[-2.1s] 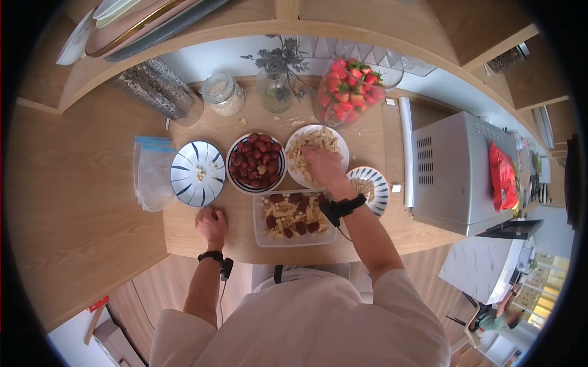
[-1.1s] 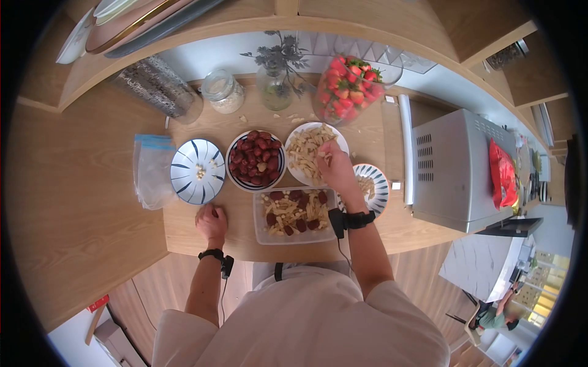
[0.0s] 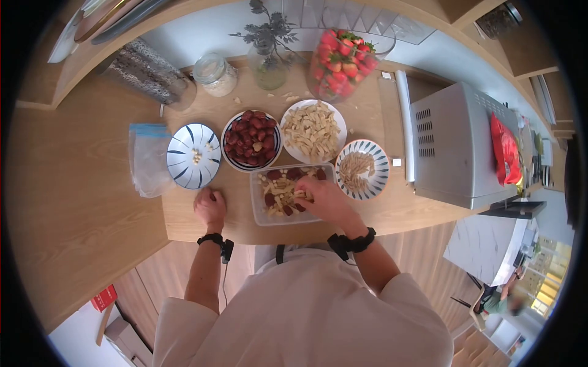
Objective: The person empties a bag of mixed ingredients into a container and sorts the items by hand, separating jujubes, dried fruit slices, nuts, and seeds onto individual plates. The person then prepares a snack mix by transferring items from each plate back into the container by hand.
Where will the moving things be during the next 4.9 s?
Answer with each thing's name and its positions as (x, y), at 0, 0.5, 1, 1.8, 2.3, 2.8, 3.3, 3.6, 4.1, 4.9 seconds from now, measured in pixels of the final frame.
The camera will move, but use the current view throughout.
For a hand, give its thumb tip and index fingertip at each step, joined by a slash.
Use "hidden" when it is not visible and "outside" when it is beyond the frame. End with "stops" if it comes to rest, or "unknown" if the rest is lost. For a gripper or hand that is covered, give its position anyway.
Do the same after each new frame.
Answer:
pinch of thin brown dried strips: hidden hidden hidden (355, 173) (362, 165) (306, 191) hidden hidden hidden hidden
left hand: (214, 191)/(213, 198) (214, 191)/(213, 197) (213, 191)/(213, 197) (213, 191)/(212, 198) (213, 191)/(212, 197) (213, 189)/(210, 195) (260, 174)/(257, 175) (339, 185)/(336, 173) (359, 186)/(351, 164) (370, 170)/(365, 166)
right hand: (299, 201)/(300, 188) (349, 176)/(354, 160) (352, 184)/(364, 159) (355, 174)/(357, 171) (362, 168)/(364, 162) (310, 196)/(307, 189) (330, 194)/(328, 185) (379, 189)/(380, 188) (385, 192)/(387, 188) (379, 190)/(381, 185)

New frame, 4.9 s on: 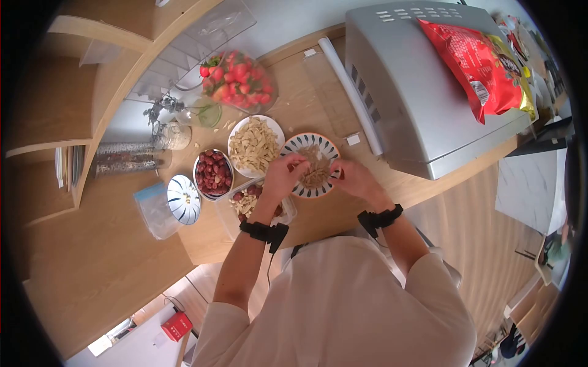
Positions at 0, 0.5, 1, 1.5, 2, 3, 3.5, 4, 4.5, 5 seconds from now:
pinch of thin brown dried strips: (306, 163) (283, 181) (231, 203) (230, 212) hidden hidden hidden hidden hidden hidden
left hand: (307, 166)/(303, 163) (282, 183)/(283, 175) (231, 204)/(229, 199) (232, 215)/(228, 210) (232, 213)/(228, 208) (229, 208)/(228, 210) (212, 218)/(218, 234) stops
right hand: (331, 180)/(334, 174) (326, 178)/(331, 175) (325, 177)/(328, 170) (315, 172)/(315, 162) (311, 183)/(317, 158) (304, 181)/(306, 165) (308, 174)/(311, 167) (305, 162)/(307, 160) (311, 168)/(316, 160) (311, 176)/(315, 164)

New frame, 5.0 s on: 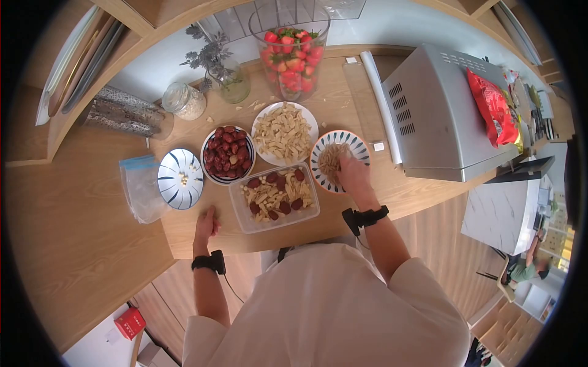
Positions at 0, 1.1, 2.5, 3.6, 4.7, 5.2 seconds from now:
pinch of thin brown dried strips: (339, 163) (336, 151) (287, 188) (288, 188) hidden hidden
right hand: (337, 173)/(343, 162) (336, 150)/(340, 149) (290, 193)/(291, 190) (290, 192)/(295, 190) (304, 179)/(311, 176) (327, 171)/(333, 143)

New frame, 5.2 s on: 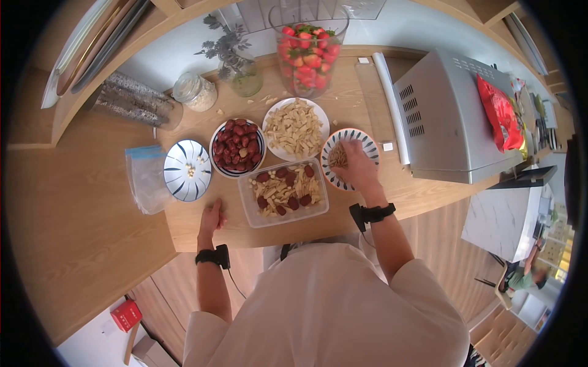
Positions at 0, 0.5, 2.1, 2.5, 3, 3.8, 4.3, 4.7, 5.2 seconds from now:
pinch of thin brown dried strips: hidden (335, 160) (325, 157) (301, 174) (298, 177) hidden hidden hidden hidden
right hand: (337, 168)/(344, 141) (334, 169)/(336, 157) (327, 159)/(327, 155) (304, 178)/(304, 174) (303, 181)/(301, 176) (337, 165)/(352, 140) (334, 171)/(343, 157) (339, 162)/(342, 161) (341, 150)/(343, 150)

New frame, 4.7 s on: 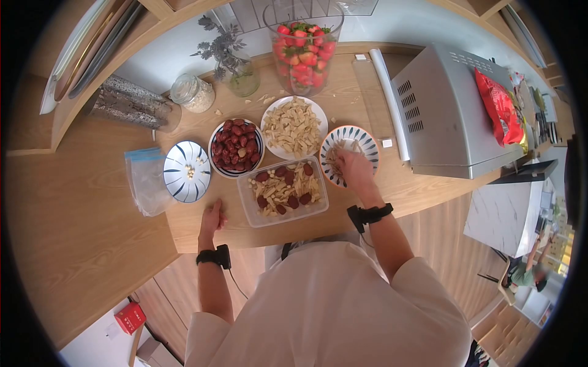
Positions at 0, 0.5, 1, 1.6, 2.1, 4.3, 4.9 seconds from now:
pinch of thin brown dried strips: (336, 158) (337, 149) (306, 168) (298, 172) (297, 172) hidden hidden
right hand: (338, 160)/(341, 159) (339, 148)/(341, 148) (310, 169)/(309, 164) (303, 176)/(301, 171) (302, 177)/(300, 171) (309, 164)/(311, 160) (302, 174)/(300, 168)

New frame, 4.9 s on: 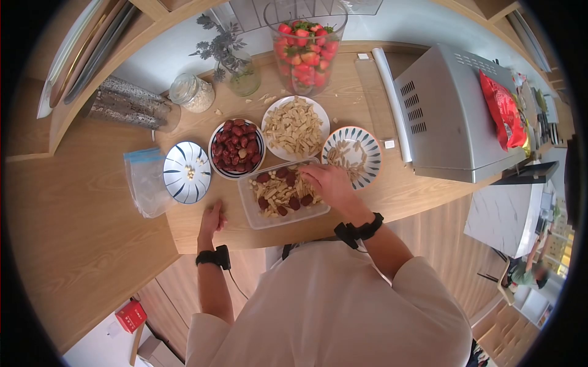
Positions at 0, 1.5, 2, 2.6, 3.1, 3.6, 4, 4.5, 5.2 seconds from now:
pinch of thin brown dried strips: (301, 173) (296, 189) hidden hidden hidden hidden hidden hidden hidden
pinch of thin brown dried strips: hidden hidden hidden (337, 159) (345, 158) (344, 154) (340, 156) (273, 194) hidden
right hand: (303, 176)/(302, 170) (301, 191)/(297, 189) (330, 164)/(335, 151) (335, 161)/(338, 157) (345, 157)/(347, 156) (345, 157)/(347, 155) (342, 157)/(342, 154) (274, 198)/(275, 191) (291, 165)/(295, 153)

